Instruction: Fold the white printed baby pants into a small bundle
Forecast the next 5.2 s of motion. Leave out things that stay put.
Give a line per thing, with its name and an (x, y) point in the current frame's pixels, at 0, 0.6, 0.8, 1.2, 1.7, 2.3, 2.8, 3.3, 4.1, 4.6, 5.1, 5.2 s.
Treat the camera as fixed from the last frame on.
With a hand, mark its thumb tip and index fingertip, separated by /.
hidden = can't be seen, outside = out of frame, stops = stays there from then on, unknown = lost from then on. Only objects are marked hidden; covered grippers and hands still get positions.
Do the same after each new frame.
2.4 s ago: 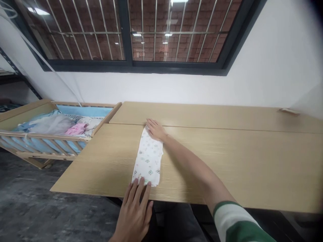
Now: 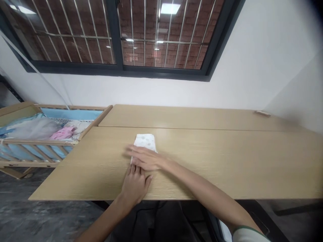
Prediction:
white printed baby pants: (144, 148) (144, 148) (144, 148) (144, 148) (145, 152) (147, 148) (148, 144) (146, 142) (146, 142) (148, 143) (151, 137) (152, 141)
left hand: (150, 175)/(145, 166) (147, 174)/(145, 163) (147, 174)/(145, 163) (138, 169)/(141, 163) (134, 160)/(136, 160) (137, 149)/(138, 150) (138, 141)/(136, 143) (145, 139)/(142, 130) (145, 149)/(141, 137) (141, 150)/(144, 142) (143, 142)/(142, 137) (145, 145)/(142, 137)
right hand: (133, 160)/(125, 151) (135, 149)/(130, 143) (137, 143)/(133, 136) (149, 137)/(147, 130) (155, 172)/(149, 157) (155, 147)/(155, 147) (156, 141)/(159, 138) (145, 145)/(145, 133) (151, 145)/(153, 135) (156, 149)/(151, 137) (155, 130)/(158, 123) (154, 130)/(158, 125)

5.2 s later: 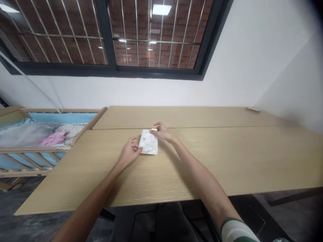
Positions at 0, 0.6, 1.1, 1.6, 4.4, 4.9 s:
white printed baby pants: (148, 142) (149, 147) (147, 145) (147, 145) outside outside
left hand: (142, 146)/(139, 138) (145, 154)/(146, 149) (159, 169)/(161, 158) (158, 169)/(156, 152) unknown
right hand: (150, 131)/(154, 125) (147, 135)/(149, 128) (140, 159)/(132, 153) (142, 142)/(138, 135) outside (109, 207)/(102, 209)

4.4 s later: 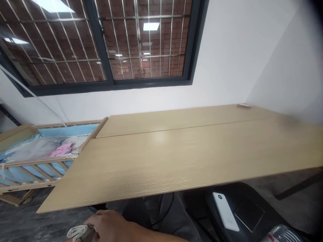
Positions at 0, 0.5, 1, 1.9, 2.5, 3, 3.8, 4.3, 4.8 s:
white printed baby pants: (81, 233) (68, 224) (121, 171) (147, 159) (146, 156) (145, 157) (145, 156) (133, 159) (130, 161)
right hand: outside/(83, 230) (114, 199)/(108, 201) (145, 140)/(135, 134) (158, 134)/(156, 133) (157, 132)/(156, 132) (157, 131)/(157, 132) (157, 131)/(158, 129) (139, 128)/(139, 125) (132, 134)/(131, 132)

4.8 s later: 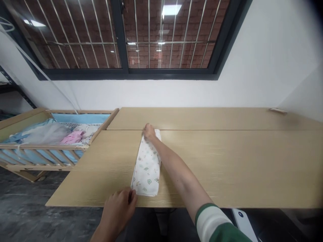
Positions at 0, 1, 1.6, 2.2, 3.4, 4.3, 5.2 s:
white printed baby pants: (147, 165) (157, 161) (157, 161) (157, 161) (166, 156) (163, 154) (163, 154)
left hand: (133, 191)/(131, 202) (153, 213)/(158, 195) (146, 205)/(158, 193) (153, 194)/(162, 185) (152, 141)/(152, 142) (163, 170)/(163, 161) (162, 183)/(163, 167)
right hand: (145, 131)/(144, 129) (138, 186)/(127, 179) (145, 139)/(142, 133) (151, 142)/(147, 136) (171, 144)/(169, 139) (156, 145)/(154, 134) (151, 148)/(147, 140)

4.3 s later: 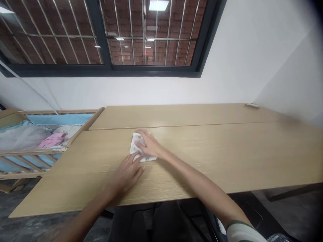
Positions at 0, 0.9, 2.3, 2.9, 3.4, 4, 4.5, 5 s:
left hand: (143, 166)/(144, 157) (141, 178)/(143, 163) (132, 163)/(135, 163) (134, 153)/(134, 152) (134, 146)/(132, 146) (147, 150)/(142, 139) (142, 153)/(136, 141) (143, 154)/(138, 141)
right hand: (136, 142)/(135, 131) (134, 145)/(130, 138) (154, 174)/(146, 161) (152, 148)/(152, 149) (152, 142)/(155, 140) (142, 154)/(139, 142) (144, 155)/(147, 140) (147, 154)/(151, 137)

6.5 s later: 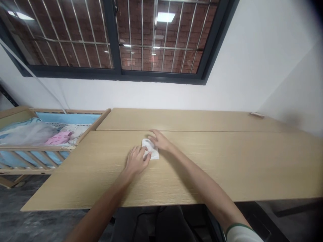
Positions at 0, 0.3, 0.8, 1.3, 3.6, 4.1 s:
white printed baby pants: (150, 149) (149, 148) (149, 148) (149, 148) outside outside
left hand: (150, 153)/(148, 151) (156, 166)/(160, 157) (156, 169)/(156, 158) (155, 164)/(156, 158) unknown
right hand: (149, 137)/(148, 131) (144, 158)/(136, 154) (147, 149)/(142, 143) (150, 139)/(148, 133) outside/(58, 241) (110, 195)/(98, 196)

